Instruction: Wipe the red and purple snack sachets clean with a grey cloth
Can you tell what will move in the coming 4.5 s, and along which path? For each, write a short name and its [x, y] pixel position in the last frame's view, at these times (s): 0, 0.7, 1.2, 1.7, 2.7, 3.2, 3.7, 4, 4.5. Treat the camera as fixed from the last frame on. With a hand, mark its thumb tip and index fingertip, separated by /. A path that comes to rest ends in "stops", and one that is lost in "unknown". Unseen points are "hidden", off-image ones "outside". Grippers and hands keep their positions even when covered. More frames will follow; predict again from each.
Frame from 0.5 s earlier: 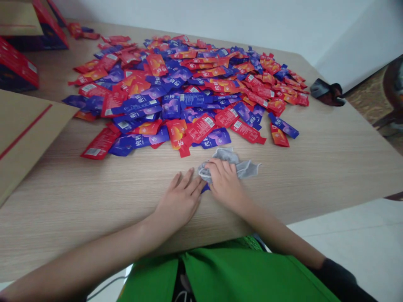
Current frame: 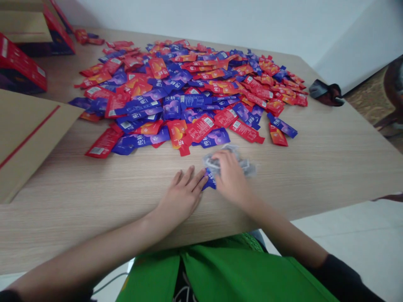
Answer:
grey cloth: [232, 161] [251, 159] [262, 159] [256, 159] [271, 163] stops
purple snack sachet: [210, 178] [218, 172] [221, 167] [220, 168] [221, 164] [210, 72] hidden hidden hidden
left hand: [199, 192]/[207, 180] [203, 203]/[209, 186] [202, 197]/[209, 179] [199, 194]/[210, 175] [214, 171]/[211, 157] [195, 80]/[207, 68] [196, 67]/[194, 59] [198, 69]/[202, 65] [209, 146]/[212, 136]
right hand: [221, 169]/[214, 161] [231, 160]/[227, 150] [240, 158]/[238, 150] [237, 167]/[232, 158] [234, 165]/[226, 148] [221, 75]/[207, 68] [205, 64]/[196, 51] [218, 78]/[208, 81] [220, 141]/[216, 139]

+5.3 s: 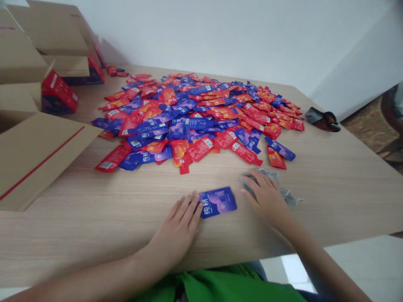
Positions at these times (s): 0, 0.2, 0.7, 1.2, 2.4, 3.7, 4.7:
grey cloth: [277, 186] [276, 189] [257, 198] [241, 197] [261, 200] [265, 187] [235, 179]
purple snack sachet: [217, 202] [218, 204] [216, 203] [209, 204] [218, 194] [217, 185] [206, 188]
left hand: [197, 224]/[203, 204] [197, 228]/[203, 206] [192, 221]/[203, 205] [193, 220]/[203, 205] [194, 220]/[204, 204] [200, 193]/[208, 187] [193, 205]/[201, 192]
right hand: [244, 191]/[240, 179] [252, 186]/[245, 177] [230, 199]/[224, 189] [220, 202]/[213, 193] [240, 205]/[231, 200] [229, 189]/[216, 185] [215, 188]/[209, 178]

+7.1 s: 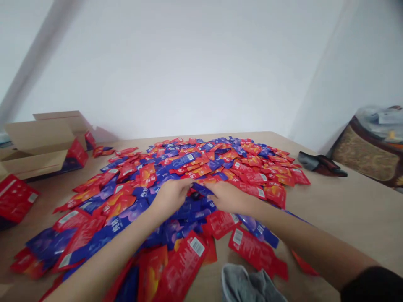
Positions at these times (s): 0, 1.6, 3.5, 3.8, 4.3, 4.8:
pile of red and purple sachets: [179, 197] [198, 185] [197, 184] [191, 190] [186, 189] [187, 201]
left hand: [188, 185]/[198, 183] [204, 148]/[204, 147] [205, 164]/[206, 160] [184, 214]/[185, 179] [184, 191]/[179, 170] [182, 180]/[178, 162]

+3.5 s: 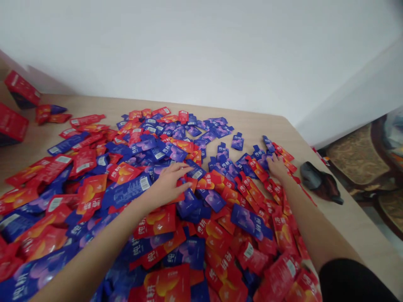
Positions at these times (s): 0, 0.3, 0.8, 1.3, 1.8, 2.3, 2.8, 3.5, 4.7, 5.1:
grey cloth: [213, 267] [213, 267] [213, 267] [213, 267] [213, 267] [213, 267] [213, 267] [213, 267] [213, 267] [202, 247]
red snack sachet: hidden hidden [171, 290] [171, 290] [171, 290] [171, 290] [171, 290] [160, 295] [190, 284] [186, 248]
pile of red and purple sachets: [176, 206] [169, 208] [164, 199] [164, 218] outside outside outside [165, 275] [171, 252] [168, 248]
left hand: [190, 184]/[193, 172] [155, 249]/[160, 205] [160, 207]/[156, 179] [160, 194]/[155, 166] outside/[168, 275] outside outside outside outside/[170, 287] [169, 285]/[170, 258]

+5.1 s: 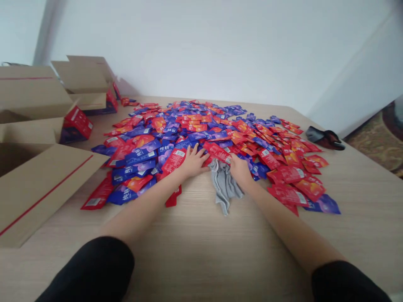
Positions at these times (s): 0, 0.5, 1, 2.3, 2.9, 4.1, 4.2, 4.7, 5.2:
grey cloth: [225, 182] [228, 187] [230, 187] [244, 234] [240, 235] [264, 253] [259, 247] [255, 235] [231, 218]
red snack sachet: [218, 152] [212, 225] [211, 220] [213, 220] [214, 221] [216, 213] [218, 214] [226, 203] [214, 203]
pile of red and purple sachets: [208, 144] [199, 143] stops
left hand: [208, 168]/[208, 157] [195, 241]/[205, 220] [194, 247]/[199, 224] [200, 251]/[198, 222] [194, 242]/[198, 222] [198, 233]/[202, 218] [206, 230]/[210, 211] [218, 208]/[213, 202] [199, 225]/[201, 209]
right hand: [233, 159]/[228, 157] [222, 234]/[209, 223] [231, 179]/[226, 169] [233, 204]/[230, 198] [231, 209]/[223, 206] [248, 221]/[243, 219] [246, 218]/[243, 216] [248, 209]/[246, 207] [224, 197]/[219, 193]

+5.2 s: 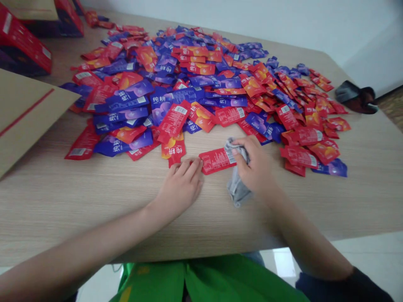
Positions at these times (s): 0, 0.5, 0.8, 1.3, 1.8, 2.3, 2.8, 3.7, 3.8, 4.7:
grey cloth: [238, 174] [250, 173] [234, 164] [246, 172] [253, 179] [265, 189] [263, 178] stops
red snack sachet: [217, 160] [219, 160] [208, 167] [222, 165] [223, 165] [225, 166] [217, 77] hidden hidden hidden
left hand: [200, 180]/[203, 165] [196, 177]/[203, 164] [201, 178]/[203, 167] [203, 178]/[207, 164] [201, 178]/[208, 164] [216, 173]/[215, 156] [207, 81]/[214, 76] [237, 77]/[239, 79] [247, 102]/[250, 102] [214, 153]/[219, 149]
right hand: [232, 154]/[226, 149] [241, 154]/[236, 151] [219, 162]/[211, 161] [234, 157]/[226, 158] [244, 164]/[234, 163] [254, 158]/[251, 158] [232, 75]/[226, 79] [259, 76]/[250, 80] [270, 98]/[262, 102] [240, 149]/[224, 143]

